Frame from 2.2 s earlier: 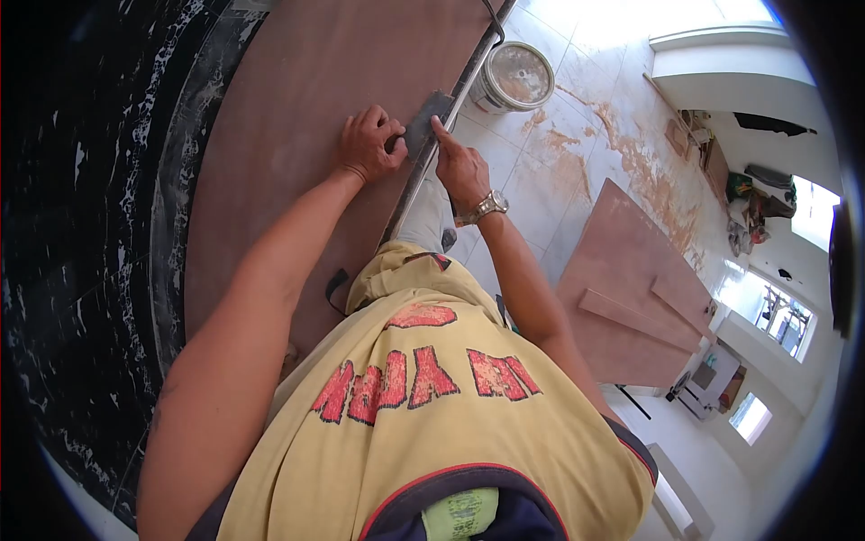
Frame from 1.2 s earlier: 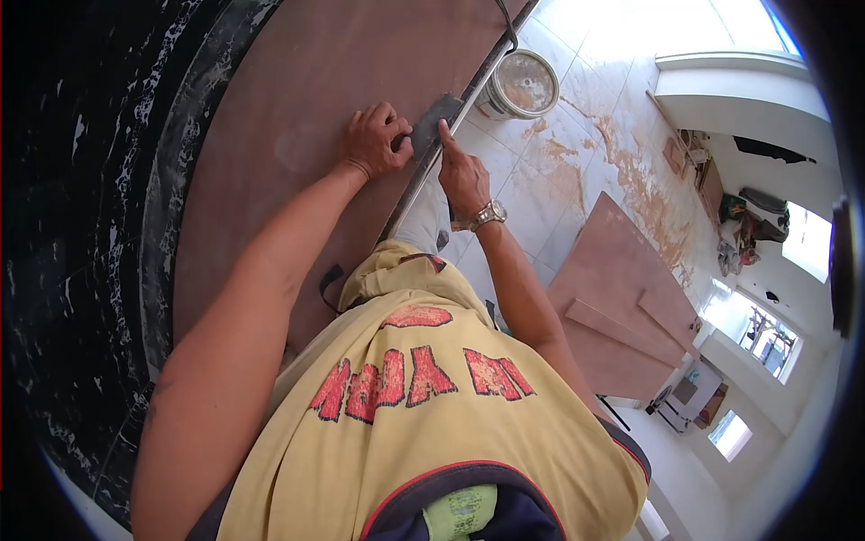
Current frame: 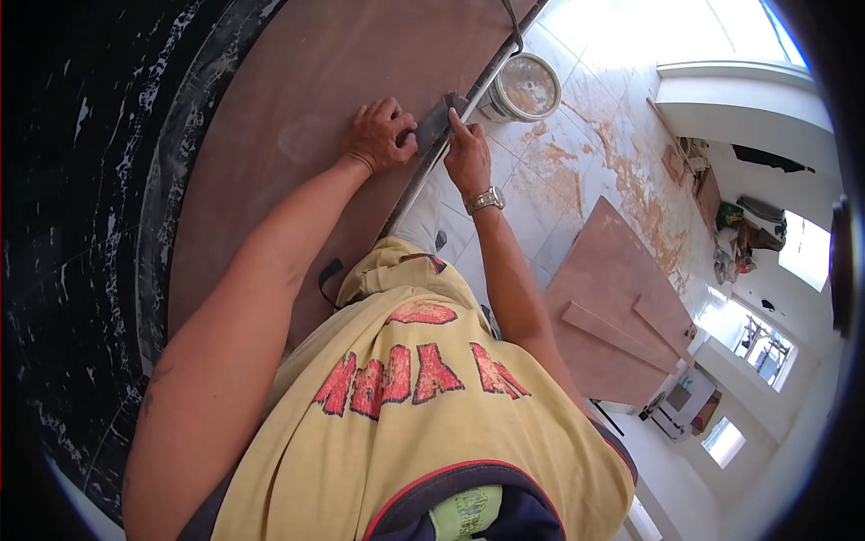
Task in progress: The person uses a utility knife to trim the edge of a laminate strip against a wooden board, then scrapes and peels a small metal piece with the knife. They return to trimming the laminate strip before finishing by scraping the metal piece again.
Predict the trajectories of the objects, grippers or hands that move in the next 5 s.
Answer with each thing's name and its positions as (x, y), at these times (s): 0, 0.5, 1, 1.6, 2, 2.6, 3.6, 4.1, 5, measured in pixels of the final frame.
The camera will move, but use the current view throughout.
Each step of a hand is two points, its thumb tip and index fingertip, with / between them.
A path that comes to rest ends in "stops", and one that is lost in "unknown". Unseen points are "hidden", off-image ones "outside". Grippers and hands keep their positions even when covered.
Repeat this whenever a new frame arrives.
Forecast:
utility knife: (450, 108) (446, 120) (450, 96) (446, 110) (450, 106) (451, 124) (445, 122) (449, 93) (472, 145)
right hand: (450, 139)/(448, 112) (442, 160)/(445, 127) (448, 137)/(452, 103) (444, 150)/(448, 119) (458, 144)/(453, 109) (453, 164)/(450, 128) (442, 166)/(446, 129) (445, 133)/(449, 95) (466, 121)/(470, 113)

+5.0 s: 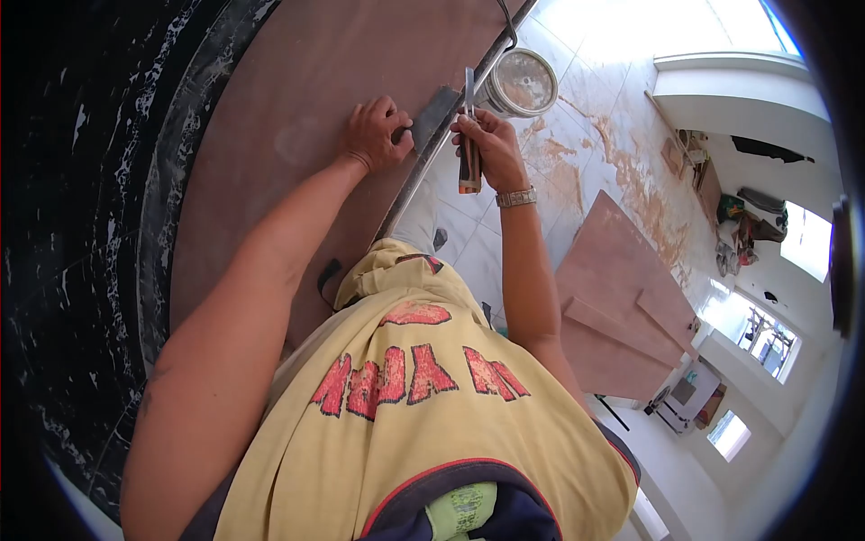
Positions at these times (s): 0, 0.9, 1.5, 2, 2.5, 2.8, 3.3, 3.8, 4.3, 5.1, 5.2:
utility knife: (469, 141) (440, 115) (437, 112) (441, 109) (438, 97) (443, 106) (438, 115) (441, 105) (438, 118) (438, 102) (437, 101)
right hand: (462, 117)/(466, 109) (438, 158)/(440, 124) (436, 149)/(436, 120) (440, 149)/(439, 119) (434, 135)/(439, 103) (436, 141)/(442, 112) (439, 150)/(438, 120) (436, 140)/(439, 111) (438, 154)/(438, 123) (435, 148)/(435, 106) (437, 150)/(434, 104)

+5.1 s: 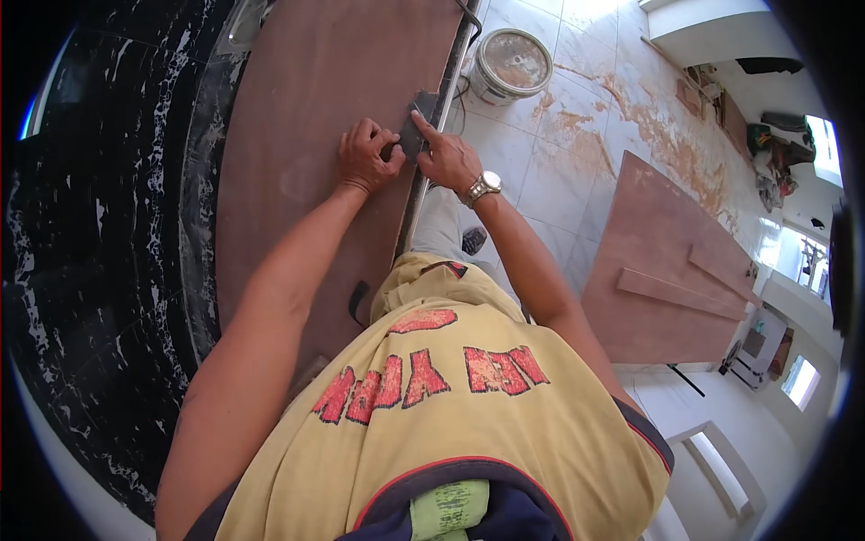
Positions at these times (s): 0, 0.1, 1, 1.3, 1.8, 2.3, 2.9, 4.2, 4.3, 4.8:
utility knife: (416, 110) (415, 109) (415, 105) (414, 110) (418, 123) (418, 112) (422, 126) (419, 122) (416, 105) (423, 129)
right hand: (427, 154)/(415, 114) (430, 156)/(413, 113) (433, 153)/(414, 107) (430, 156)/(415, 114) (435, 172)/(417, 128) (436, 159)/(421, 119) (437, 172)/(425, 136) (431, 162)/(422, 133) (426, 139)/(416, 109) (434, 166)/(425, 139)

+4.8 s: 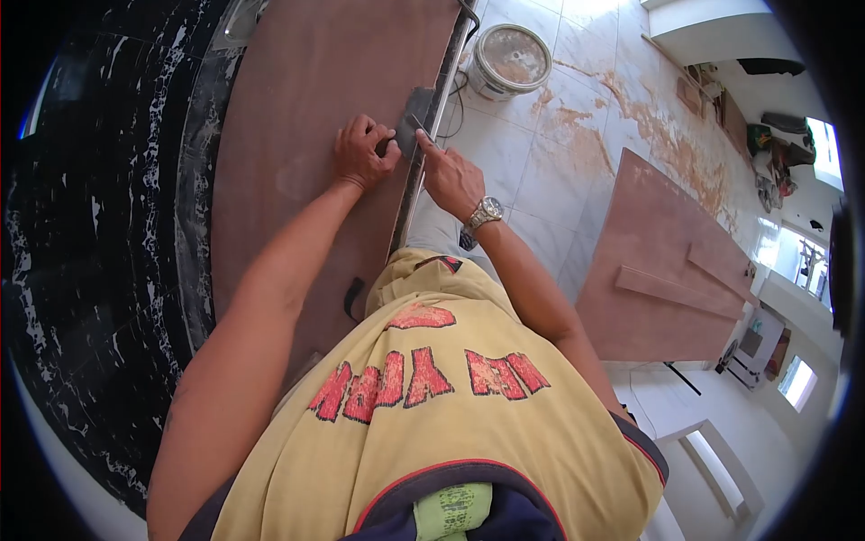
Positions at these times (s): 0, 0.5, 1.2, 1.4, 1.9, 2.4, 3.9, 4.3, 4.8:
utility knife: (419, 124) (416, 115) (415, 126) (409, 110) (411, 115) (410, 125) (422, 130) (423, 135) (414, 105)
right hand: (430, 162)/(420, 134) (425, 149)/(415, 121) (429, 155)/(419, 128) (424, 142)/(414, 115) (424, 147)/(413, 120) (426, 160)/(414, 133) (437, 166)/(426, 138) (434, 165)/(425, 138) (426, 143)/(417, 117)

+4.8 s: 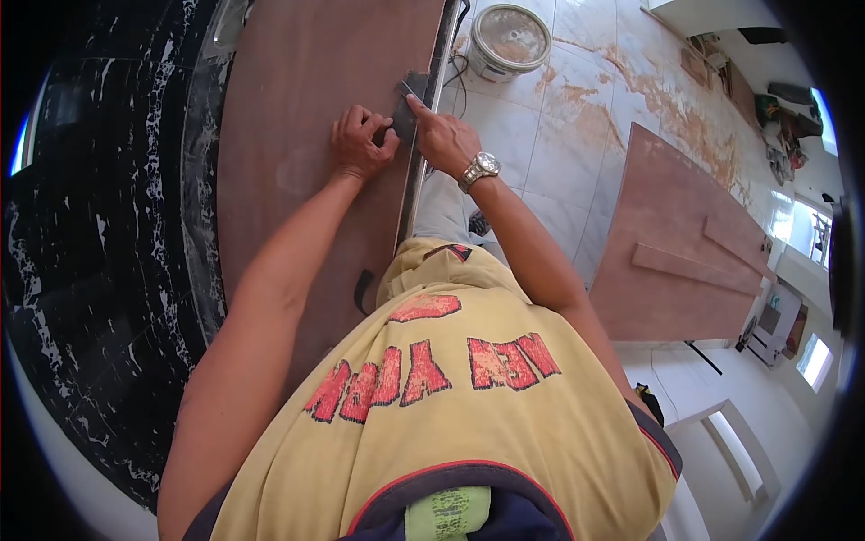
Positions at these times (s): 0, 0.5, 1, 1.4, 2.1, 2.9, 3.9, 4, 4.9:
utility knife: (408, 91) (415, 116) (408, 100) (409, 108) (413, 117) (409, 106) (416, 108) (412, 100) (405, 95)
right hand: (424, 128)/(412, 102) (429, 146)/(418, 121) (421, 137)/(412, 111) (424, 144)/(415, 117) (426, 152)/(416, 126) (422, 141)/(412, 113) (430, 143)/(419, 118) (427, 134)/(414, 111) (425, 126)/(409, 104)

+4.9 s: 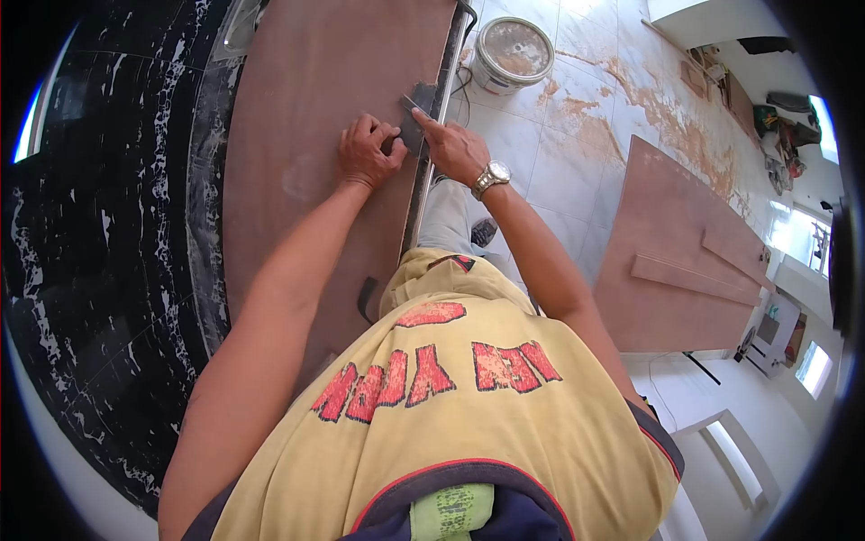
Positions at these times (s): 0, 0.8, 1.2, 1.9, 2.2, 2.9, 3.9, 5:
utility knife: (414, 105) (452, 169) (430, 125) (423, 106) (421, 104) (424, 117) (428, 129) (427, 126)
right hand: (432, 136)/(417, 114) (445, 154)/(438, 128) (444, 147)/(434, 121) (438, 131)/(428, 105) (435, 125)/(425, 101) (438, 142)/(432, 116) (440, 156)/(433, 127) (440, 149)/(433, 124)

